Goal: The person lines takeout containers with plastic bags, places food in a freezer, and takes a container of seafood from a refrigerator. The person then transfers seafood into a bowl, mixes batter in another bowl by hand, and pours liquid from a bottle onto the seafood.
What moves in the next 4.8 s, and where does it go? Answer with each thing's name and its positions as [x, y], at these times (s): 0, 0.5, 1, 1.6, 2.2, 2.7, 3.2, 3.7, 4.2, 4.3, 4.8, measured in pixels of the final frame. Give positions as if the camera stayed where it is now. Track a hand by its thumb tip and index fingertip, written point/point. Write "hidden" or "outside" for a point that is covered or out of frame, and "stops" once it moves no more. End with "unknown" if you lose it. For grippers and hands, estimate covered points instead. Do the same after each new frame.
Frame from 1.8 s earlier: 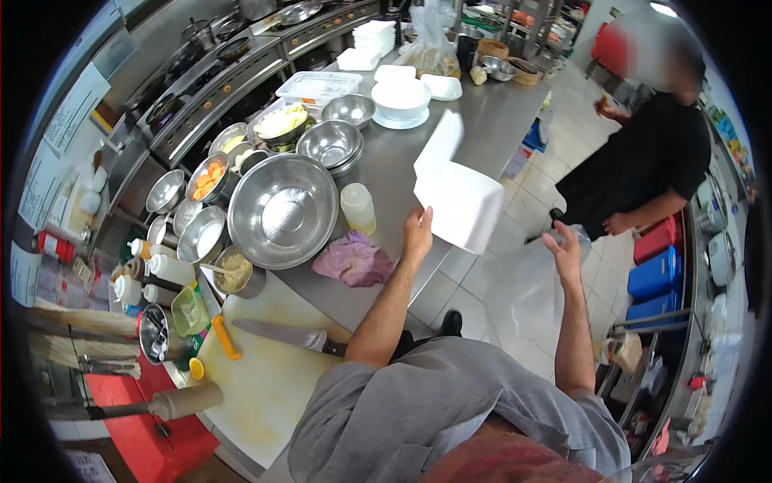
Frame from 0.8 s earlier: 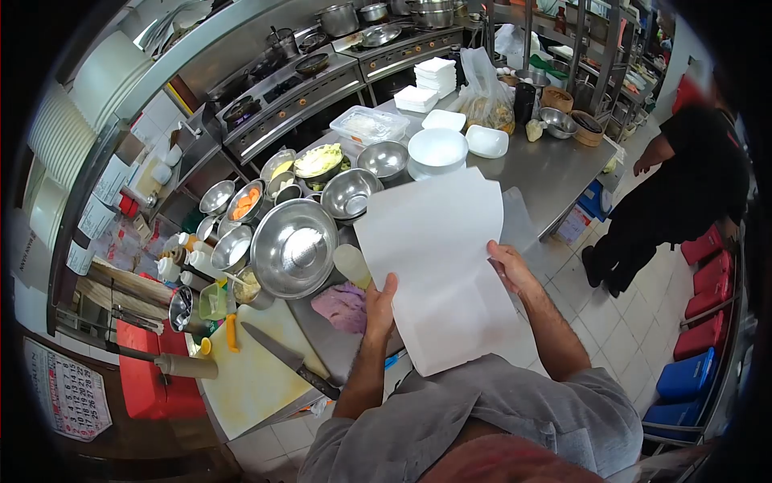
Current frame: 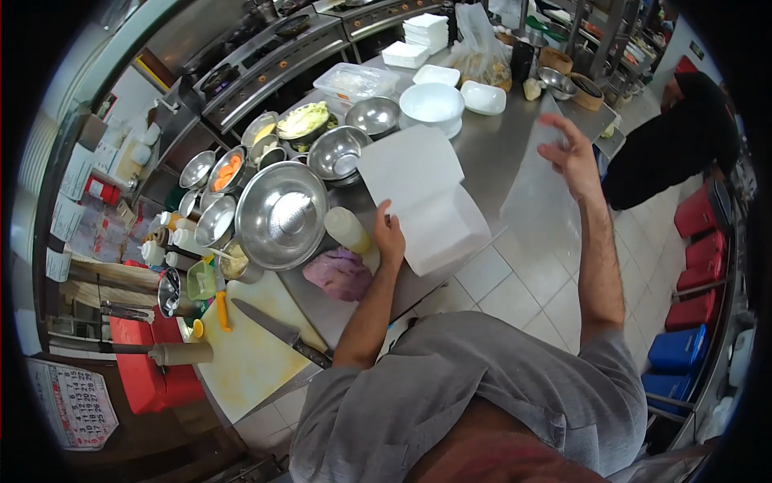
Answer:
thin clear plastic bag: [540, 199] [461, 166] [431, 219] [425, 204] [404, 203] stops
clear lidded plastic food container: [356, 82] [356, 82] [356, 82] [356, 82] [356, 82] [356, 82] [356, 82] [357, 72] [402, 28] [425, 23] [616, 112]
small steel bowl: [373, 116] [373, 116] [373, 116] [373, 116] [373, 116] [373, 116] [373, 116] [371, 112] [362, 97] [357, 78] [520, 54]
left hand: [397, 219]/[390, 203] [405, 233]/[387, 218] [385, 226]/[370, 218] [473, 243]/[460, 207] [483, 212]/[452, 188] [457, 192]/[441, 181] [436, 116]/[423, 103] [391, 120]/[386, 122] [384, 97]/[381, 100] [382, 83]/[381, 83] [529, 67]/[530, 65]
right hand: [539, 153]/[538, 124] [544, 129]/[533, 46] [468, 186]/[466, 153] [480, 236]/[472, 209] [467, 141]/[458, 134] [392, 66]/[395, 71] [385, 76]/[388, 81] [380, 56]/[379, 62] [444, 26]/[440, 30] [476, 28]/[470, 30] [650, 160]/[648, 155]

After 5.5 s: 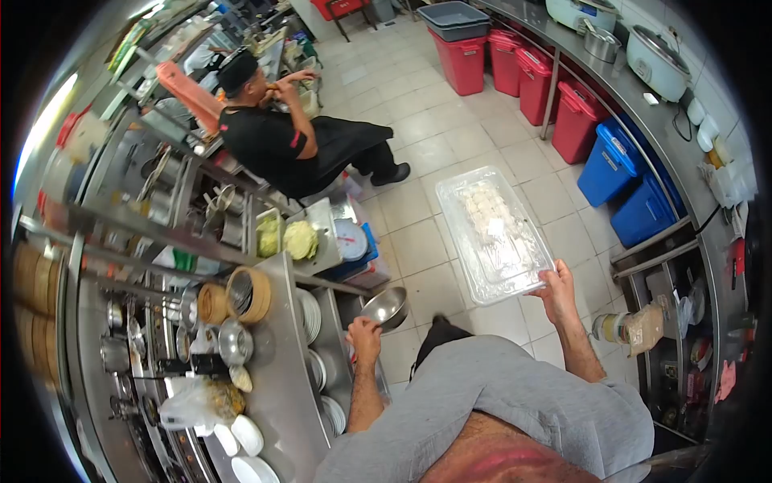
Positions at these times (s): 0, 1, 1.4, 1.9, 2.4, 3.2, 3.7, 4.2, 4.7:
clear lidded plastic food container: [493, 234] [446, 33] [405, 10] [391, 1] outside [316, 7] [304, 8] [295, 5] [275, 13]
small steel bowl: [384, 309] [399, 103] [382, 77] [358, 47] [356, 64] [317, 32] [304, 25] [288, 14] [267, 19]
left hand: [379, 330]/[377, 326] [400, 102]/[394, 104] [384, 74]/[379, 76] [362, 45]/[359, 48] [353, 58]/[350, 63] [318, 28]/[316, 30] [305, 23]/[303, 24] [289, 13]/[287, 14] [268, 17]/[267, 18]
right hand: [542, 272]/[540, 263] [470, 41]/[470, 41] [427, 14]/[427, 14] [407, 2]/[408, 2] outside [325, 4]/[326, 5] [311, 6]/[312, 6] [303, 3]/[303, 3] [282, 10]/[282, 10]

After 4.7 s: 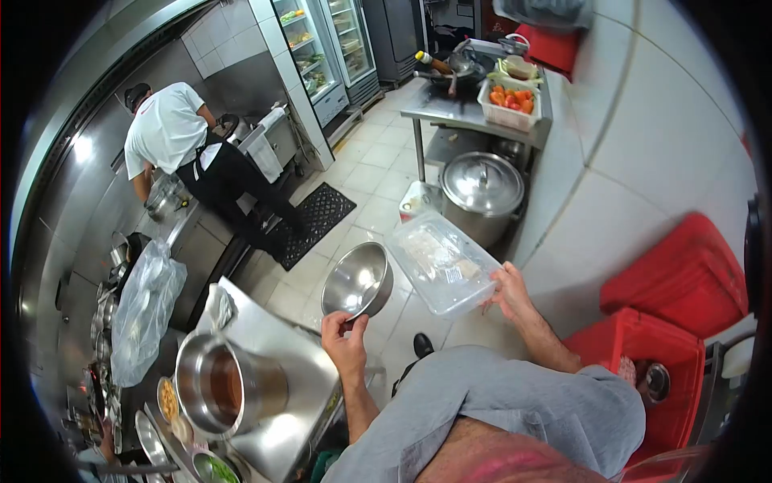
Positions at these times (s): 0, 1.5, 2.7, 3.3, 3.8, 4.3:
clear lidded plastic food container: [443, 262] [371, 82] [424, 41] [452, 28] [471, 29] [473, 32]
small steel bowl: [357, 283] [332, 66] [397, 37] [440, 32] [470, 39] [472, 34]
left hand: [363, 317]/[353, 316] [331, 87]/[328, 85] [396, 50]/[395, 49] [438, 42]/[438, 41] [469, 51]/[471, 51] [459, 48]/[460, 46]
right hand: [493, 273]/[496, 273] [380, 82]/[382, 85] [427, 42]/[428, 42] [454, 29]/[455, 30] [469, 29]/[470, 30] [477, 32]/[478, 33]

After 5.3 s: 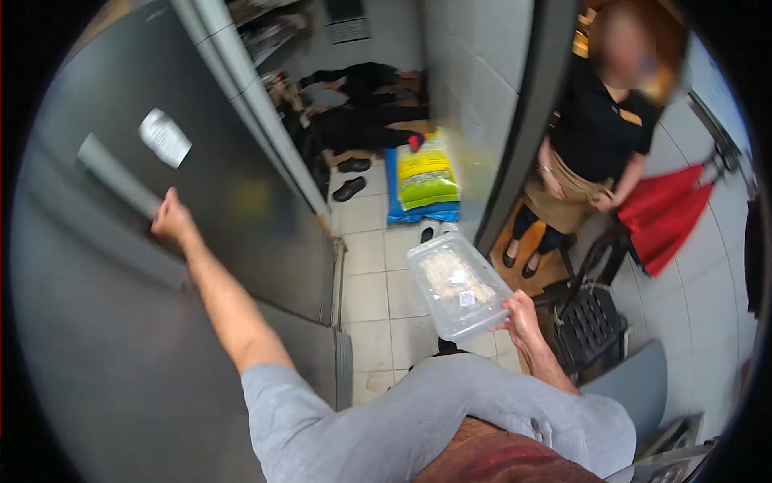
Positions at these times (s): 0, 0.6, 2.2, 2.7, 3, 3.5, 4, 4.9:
clear lidded plastic food container: [460, 286] [455, 233] hidden hidden hidden hidden hidden hidden
gray upright freezer door: [229, 193] [257, 128] [183, 164] [183, 164] [183, 164] [268, 176] [245, 231] hidden
left hand: [173, 188]/[172, 196] [328, 140]/[304, 119] unknown
right hand: [508, 301]/[508, 299] [486, 238]/[488, 239] unknown

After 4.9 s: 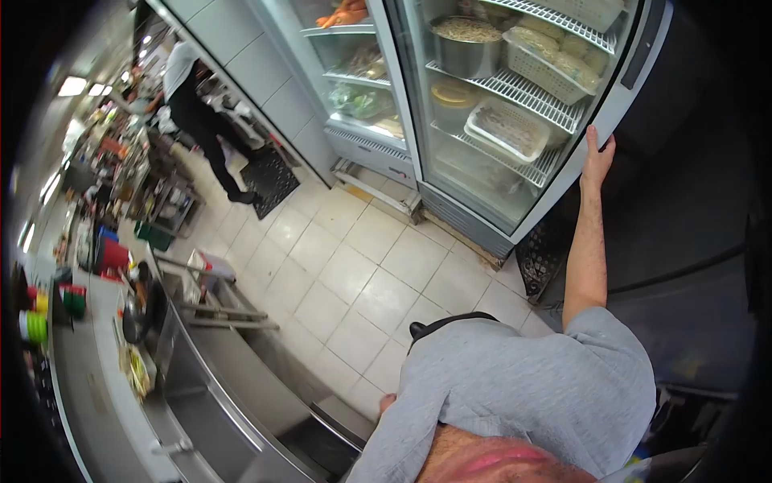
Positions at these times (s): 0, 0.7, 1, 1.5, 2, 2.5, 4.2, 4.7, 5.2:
glass refrigerator door: [513, 103] [485, 82] [473, 67] [271, 90] [271, 90] [271, 90] [271, 90] hidden hidden
white plastic basket of shrimp: [507, 129] [507, 129] [507, 129] [509, 132] [503, 133] [499, 182] [359, 224] [327, 349] [346, 344]
left hand: [396, 391]/[392, 393] [372, 238]/[370, 234] [397, 254]/[398, 245] [379, 250]/[381, 251] [334, 247]/[336, 251] [422, 188]/[419, 193] [563, 84]/[568, 90] [338, 204]/[329, 224] [323, 246]/[317, 266]
right hand: [590, 126]/[605, 128] [579, 147]/[593, 148] [580, 224]/[556, 205] [525, 149]/[526, 157] [530, 140]/[532, 135] [525, 191]/[533, 184] [413, 48]/[398, 48] [263, 199]/[253, 214] [224, 192]/[211, 196]

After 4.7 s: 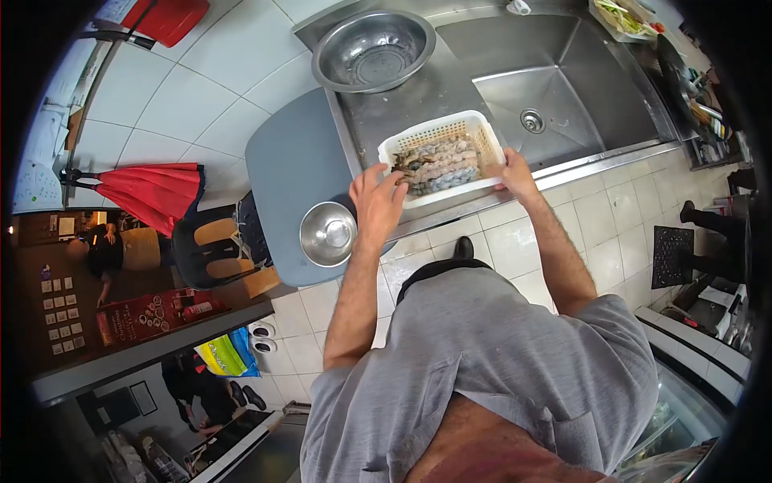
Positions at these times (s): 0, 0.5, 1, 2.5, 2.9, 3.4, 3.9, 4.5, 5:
white plastic basket of shrimp: [442, 159] [440, 174] [451, 173] stops
handful of raw shrimp: hidden hidden hidden [401, 116] [411, 114] [410, 119] [464, 74] [481, 69] [471, 64]
left hand: [404, 187]/[397, 177] [408, 174]/[403, 166] [418, 150]/[410, 140] [393, 139]/[391, 134] [399, 122]/[393, 115] [397, 121]/[388, 118] [396, 108]/[392, 106] [395, 123]/[391, 117] [405, 80]/[400, 82]
right hand: [490, 169]/[491, 159] [486, 142]/[488, 132] [432, 142]/[432, 138] [413, 124]/[409, 109] [426, 118]/[413, 108] [422, 129]/[417, 115] [451, 82]/[451, 81] [469, 75]/[468, 75] [459, 71]/[460, 71]

